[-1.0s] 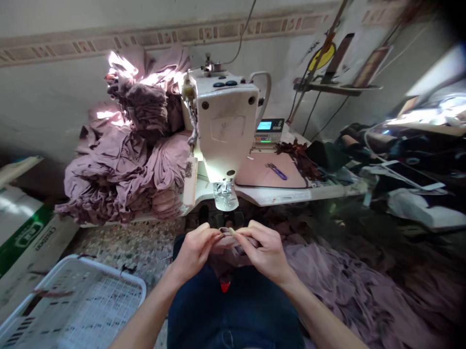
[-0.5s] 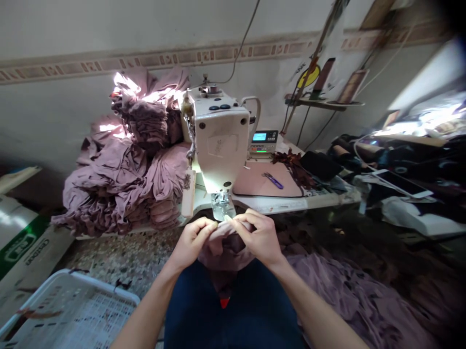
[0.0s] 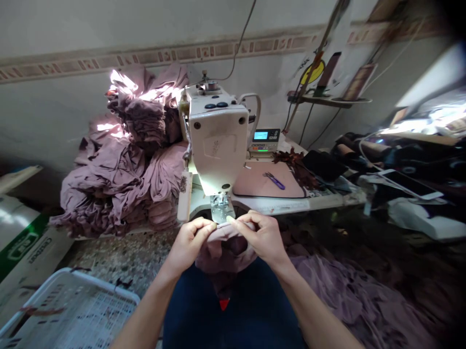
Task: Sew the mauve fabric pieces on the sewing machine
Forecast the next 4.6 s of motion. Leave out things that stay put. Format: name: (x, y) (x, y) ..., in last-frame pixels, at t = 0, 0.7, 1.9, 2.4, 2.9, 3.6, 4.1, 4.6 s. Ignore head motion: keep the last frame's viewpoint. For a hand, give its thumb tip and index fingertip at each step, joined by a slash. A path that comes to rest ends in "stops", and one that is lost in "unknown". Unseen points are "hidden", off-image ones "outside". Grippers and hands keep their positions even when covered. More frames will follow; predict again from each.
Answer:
mauve fabric garment: (226, 248) (229, 241) (211, 241) (232, 294) (235, 278) (233, 266) (233, 255) (231, 243)
left hand: (214, 224)/(217, 234) (217, 208)/(208, 212) (196, 222)/(198, 230) (220, 250)/(222, 254) (223, 262)/(221, 262) (216, 247)/(220, 235) (215, 232)/(219, 241) (217, 217)/(208, 228)
right hand: (232, 219)/(236, 228) (236, 207)/(240, 217) (220, 239)/(215, 238) (229, 297)/(246, 304) (235, 253)/(238, 259) (238, 237)/(243, 247) (241, 225)/(244, 234) (239, 211)/(244, 221)

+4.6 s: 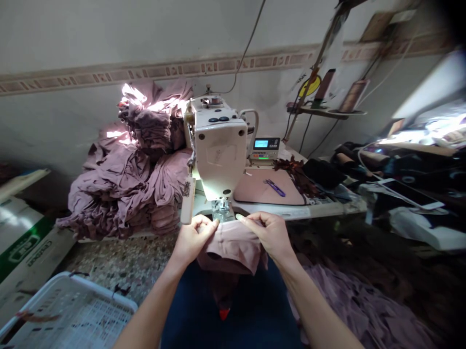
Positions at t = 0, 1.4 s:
left hand: (218, 221)/(210, 233) (125, 185)/(122, 190)
right hand: (240, 217)/(245, 226) (255, 248)/(261, 263)

